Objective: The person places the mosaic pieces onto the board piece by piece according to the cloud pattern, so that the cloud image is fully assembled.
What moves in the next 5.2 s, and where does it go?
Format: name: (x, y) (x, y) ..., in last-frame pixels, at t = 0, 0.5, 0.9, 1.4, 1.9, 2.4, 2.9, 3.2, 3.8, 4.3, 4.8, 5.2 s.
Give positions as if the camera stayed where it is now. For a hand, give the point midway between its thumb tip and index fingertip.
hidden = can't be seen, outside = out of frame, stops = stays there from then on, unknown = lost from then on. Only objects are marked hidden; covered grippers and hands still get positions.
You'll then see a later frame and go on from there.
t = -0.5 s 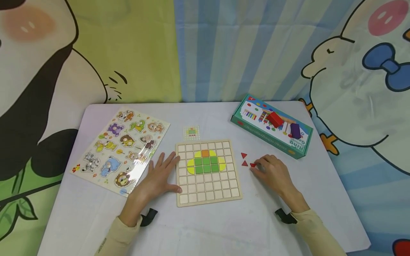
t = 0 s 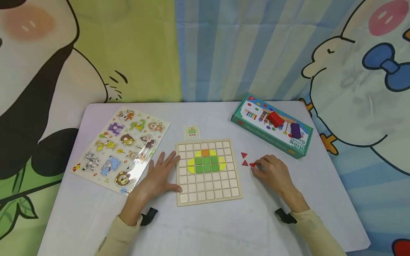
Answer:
red triangle mosaic piece: (252, 165) (237, 160) (211, 172) (201, 178) stops
red triangle mosaic piece: (245, 164) (245, 164) (245, 164) (245, 164) (245, 164) (245, 164) (245, 164) (245, 164) (245, 164) (245, 163) (226, 165) (208, 177)
right hand: (253, 168) (238, 164) (212, 173) (200, 180) (198, 181) (201, 180) (233, 164) (245, 166) (245, 166) (245, 166) (225, 169) (208, 178)

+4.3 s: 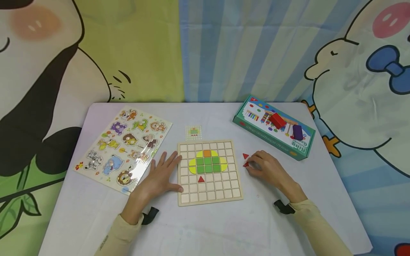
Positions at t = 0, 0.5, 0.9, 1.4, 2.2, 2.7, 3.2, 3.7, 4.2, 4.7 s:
red triangle mosaic piece: (246, 164) (227, 166) (210, 177) stops
red triangle mosaic piece: (245, 156) (245, 156) (245, 156) (245, 156) (245, 156) (245, 156) (245, 155) (246, 155) (245, 155) (231, 162)
right hand: (246, 167) (227, 170) (209, 178) (208, 180) (208, 181) (228, 163) (244, 158) (246, 158) (246, 158) (233, 164)

